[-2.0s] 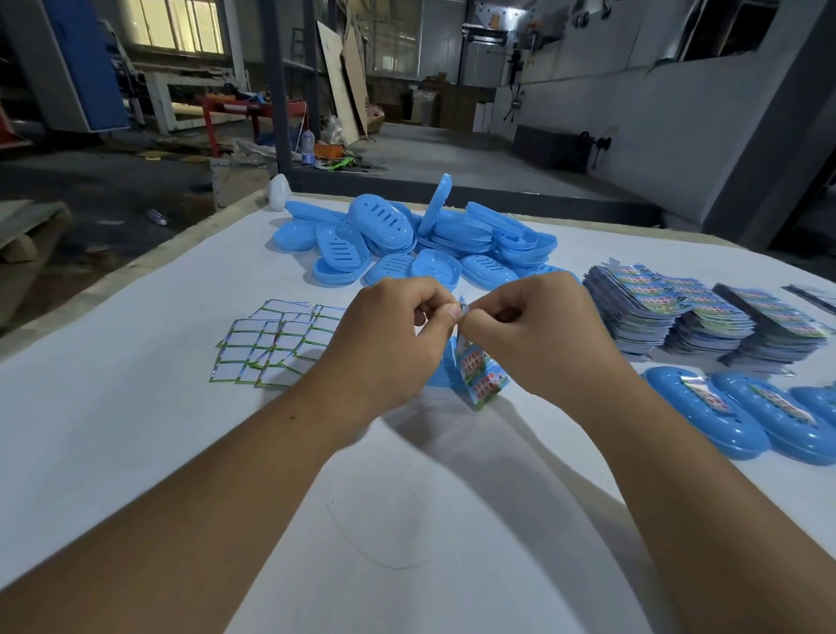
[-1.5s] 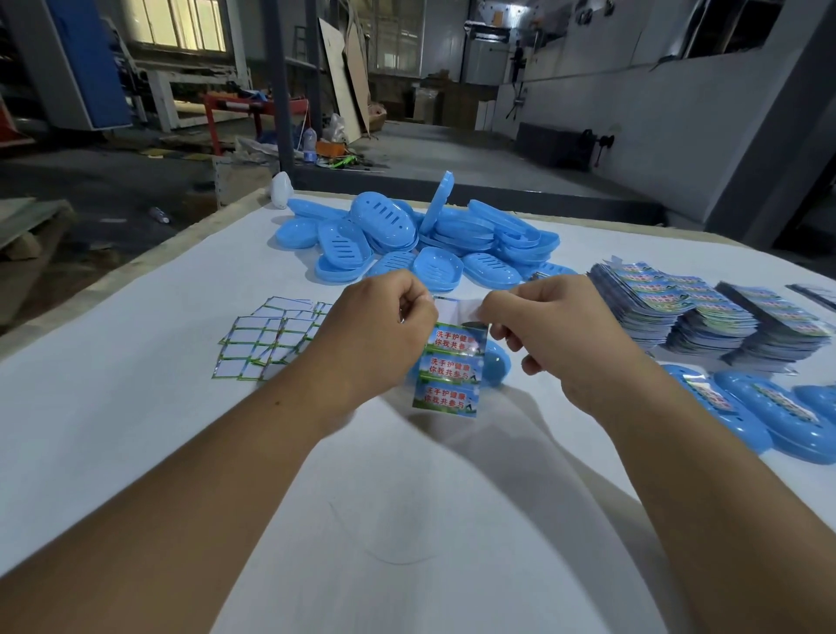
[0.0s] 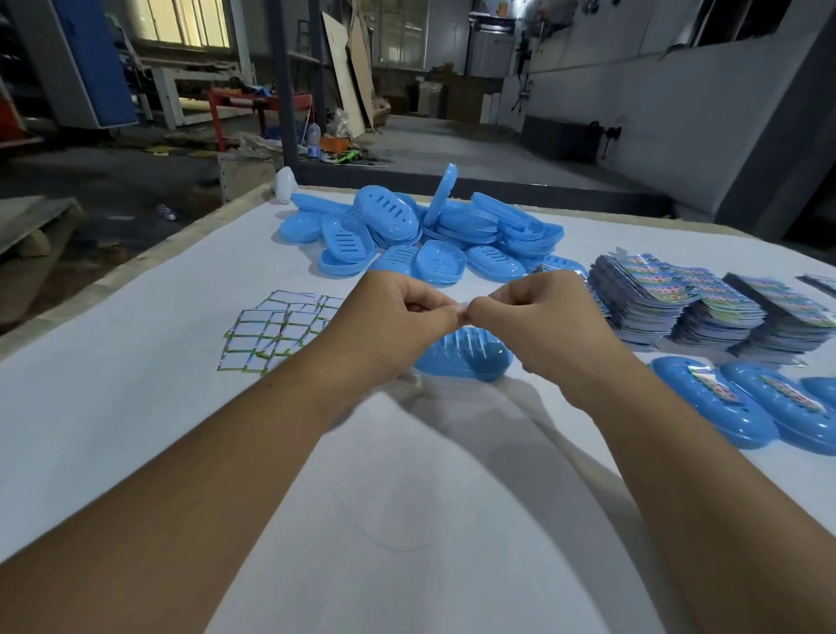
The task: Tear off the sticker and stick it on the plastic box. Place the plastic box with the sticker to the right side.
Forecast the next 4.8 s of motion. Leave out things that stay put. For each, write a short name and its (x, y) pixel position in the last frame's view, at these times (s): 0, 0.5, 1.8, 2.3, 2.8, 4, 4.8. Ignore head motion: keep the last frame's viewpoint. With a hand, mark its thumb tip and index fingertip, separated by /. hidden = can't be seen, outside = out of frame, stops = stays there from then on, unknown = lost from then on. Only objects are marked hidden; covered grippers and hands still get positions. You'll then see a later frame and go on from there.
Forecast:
blue plastic soap box: (461, 354) (461, 354) (461, 354) (461, 354) (461, 354) (570, 404) (590, 418)
small colorful sticker: (464, 311) (456, 307) (457, 334) (462, 335) hidden hidden hidden
left hand: (467, 307)/(468, 318) (451, 285)/(450, 297) (441, 322)/(423, 345) (448, 325)/(428, 342) (455, 316)/(429, 325) (438, 303)/(428, 296) (411, 293)/(405, 300)
right hand: (470, 308)/(490, 327) (461, 289)/(457, 310) (466, 328)/(494, 344) (466, 330)/(490, 349) (468, 326)/(497, 350) (502, 368)/(543, 358) (492, 354)/(489, 326)

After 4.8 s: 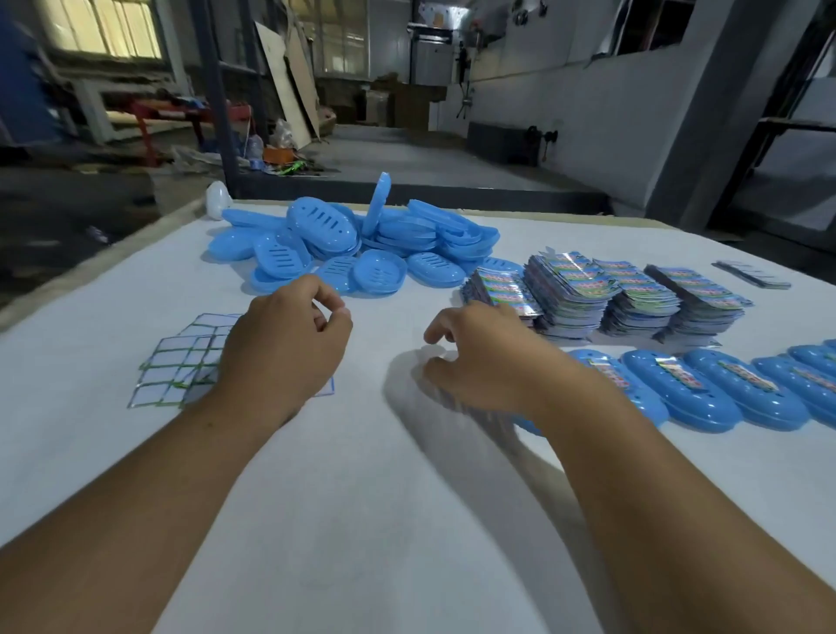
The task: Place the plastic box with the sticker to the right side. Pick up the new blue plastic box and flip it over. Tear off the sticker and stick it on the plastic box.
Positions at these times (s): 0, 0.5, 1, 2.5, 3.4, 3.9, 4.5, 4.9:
blue plastic soap box: (378, 272) (379, 271) (394, 269) (388, 369) (399, 373) stops
strip of colorful stickers: (236, 378) (236, 378) hidden (274, 386) (380, 321) (394, 325) (388, 328) (364, 330)
small colorful sticker: hidden hidden hidden hidden (385, 330) (400, 335) (393, 338) (369, 339)
left hand: (340, 307)/(335, 314) (355, 290)/(367, 259) (379, 252)/(374, 262) (271, 320)/(271, 301) (351, 290)/(338, 269) (376, 296)/(359, 274) (359, 303)/(346, 284) (332, 307)/(324, 292)
right hand: (428, 362)/(426, 334) (402, 358)/(404, 336) (409, 341)/(411, 297) (378, 358)/(397, 288) (406, 299)/(431, 250) (401, 301)/(419, 313) (402, 301)/(404, 326) (414, 297)/(410, 316)

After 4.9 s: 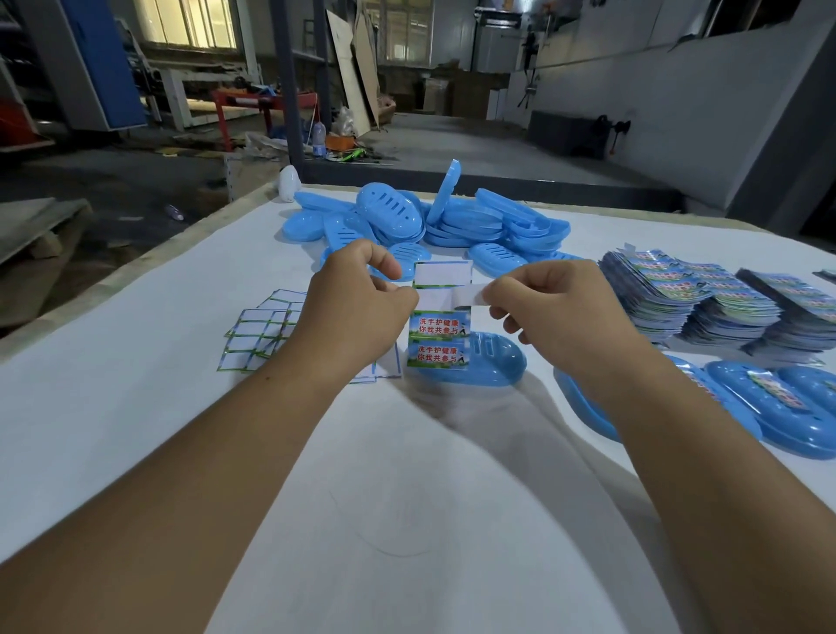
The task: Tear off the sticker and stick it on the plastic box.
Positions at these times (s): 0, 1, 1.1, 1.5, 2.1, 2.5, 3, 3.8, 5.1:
strip of colorful stickers: (440, 315) hidden hidden hidden hidden hidden (314, 348) stops
small colorful sticker: (472, 295) (462, 311) (463, 314) (458, 300) (462, 298) (470, 320) (469, 339) stops
left hand: (405, 291)/(399, 275) (454, 300)/(451, 320) (467, 298)/(469, 310) (454, 279)/(453, 303) (445, 280)/(440, 303) (463, 304)/(448, 326) (465, 324)/(441, 343) (460, 331)/(441, 349) (448, 303)/(422, 320)
right hand: (489, 286)/(483, 306) (473, 304)/(485, 319) (468, 304)/(480, 321) (454, 288)/(453, 308) (479, 288)/(481, 305) (480, 303)/(505, 329) (479, 329)/(506, 350) (476, 334)/(501, 351) (481, 325)/(517, 354)

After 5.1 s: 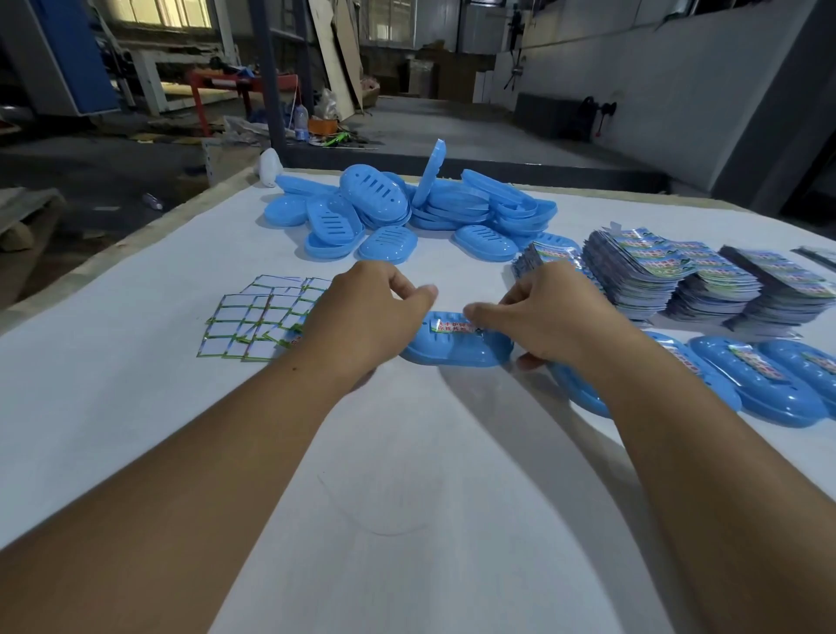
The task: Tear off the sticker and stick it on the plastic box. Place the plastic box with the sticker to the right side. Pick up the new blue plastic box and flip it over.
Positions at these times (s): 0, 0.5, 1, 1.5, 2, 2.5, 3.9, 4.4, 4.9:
blue plastic soap box: (456, 341) (440, 337) (539, 388) (602, 403) hidden hidden (576, 395) stops
blue plastic soap box: (388, 244) (388, 244) (388, 244) (388, 244) (388, 244) (390, 242) (450, 329) (439, 344) (435, 347)
strip of colorful stickers: (295, 332) (295, 332) (295, 332) (295, 332) (295, 332) (295, 332) hidden hidden (337, 340)
left hand: (434, 284)/(409, 302) (413, 253)/(398, 282) (421, 270)/(408, 292) (425, 273)/(412, 294) (428, 286)/(412, 307) (406, 257)/(374, 231) (430, 365)/(444, 285) (391, 300)/(392, 276) (339, 325)/(323, 296)
right hand: (468, 306)/(504, 333) (416, 354)/(428, 291) (463, 346)/(540, 346) (553, 342)/(531, 312) (469, 334)/(464, 317) (452, 334)/(457, 312) (450, 358)/(448, 291) (436, 357)/(448, 304) (431, 330)/(442, 289)

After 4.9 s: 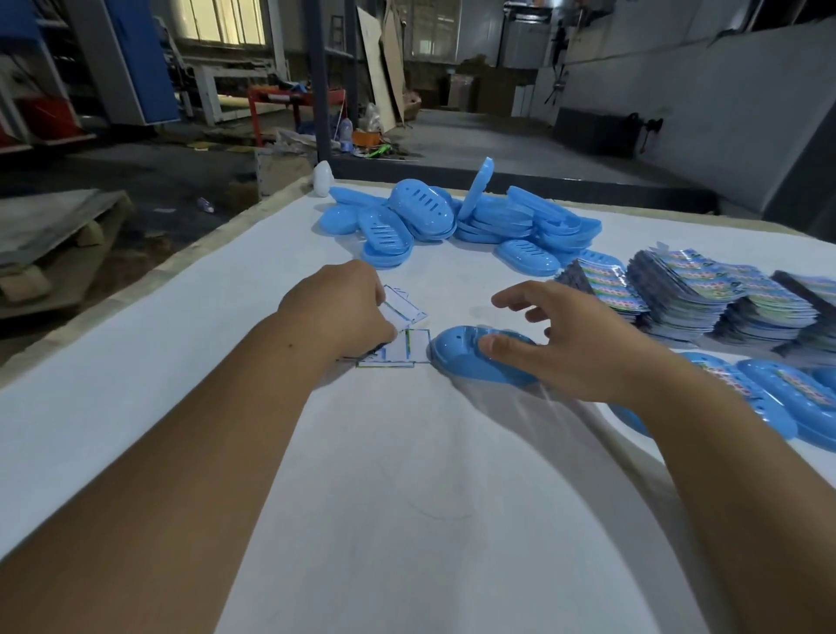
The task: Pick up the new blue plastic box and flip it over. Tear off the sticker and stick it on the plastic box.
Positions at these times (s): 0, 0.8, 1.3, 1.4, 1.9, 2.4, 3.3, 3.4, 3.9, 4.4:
strip of colorful stickers: (389, 342) (482, 276) (506, 277) (509, 279) (499, 277) (499, 279) (437, 291) (423, 300) (413, 348) hidden
small colorful sticker: hidden (473, 289) (504, 289) (507, 291) (494, 294) (496, 294) (509, 295) (510, 292) (498, 291) (501, 297)
left hand: (391, 329)/(377, 301) (461, 265)/(456, 243) (481, 279)/(473, 258) (485, 282)/(478, 262) (483, 285)/(483, 267) (480, 284)/(480, 267) (404, 283)/(410, 278) (393, 281)/(397, 276) (453, 277)/(442, 291) (503, 290)/(502, 305)
right hand: (481, 338)/(489, 301) (502, 286)/(551, 273) (529, 266)/(565, 263) (527, 269)/(558, 269) (489, 280)/(494, 305) (496, 290)/(497, 306) (521, 288)/(516, 306) (524, 283)/(518, 303) (517, 283)/(522, 304) (508, 289)/(515, 310)

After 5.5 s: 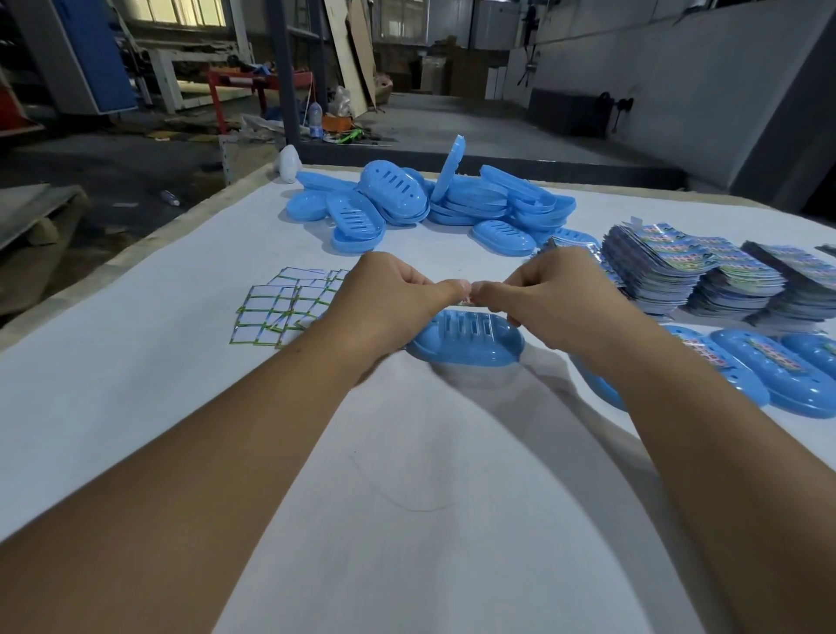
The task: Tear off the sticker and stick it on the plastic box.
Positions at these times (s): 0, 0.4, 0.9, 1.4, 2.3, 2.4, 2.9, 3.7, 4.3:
blue plastic soap box: (466, 337) (466, 337) (466, 337) (466, 337) (450, 337) (450, 339) (534, 373) (579, 393) (613, 400)
small colorful sticker: (469, 295) (466, 317) (468, 322) (468, 324) (470, 323) (469, 323) hidden hidden hidden
left hand: (474, 283)/(435, 312) (469, 313)/(435, 326) (463, 317)/(432, 329) (470, 316)/(436, 309) (410, 249)/(407, 245) (416, 251)/(409, 244) (427, 265)/(414, 257) (434, 276)/(422, 277) (425, 276)/(416, 287)
right hand: (468, 281)/(500, 315) (472, 308)/(509, 333) (471, 310)/(502, 332) (474, 312)/(508, 333) (437, 364)/(430, 296) (439, 359)/(428, 296) (482, 348)/(517, 311) (539, 349)/(539, 318) (514, 331)/(505, 295)

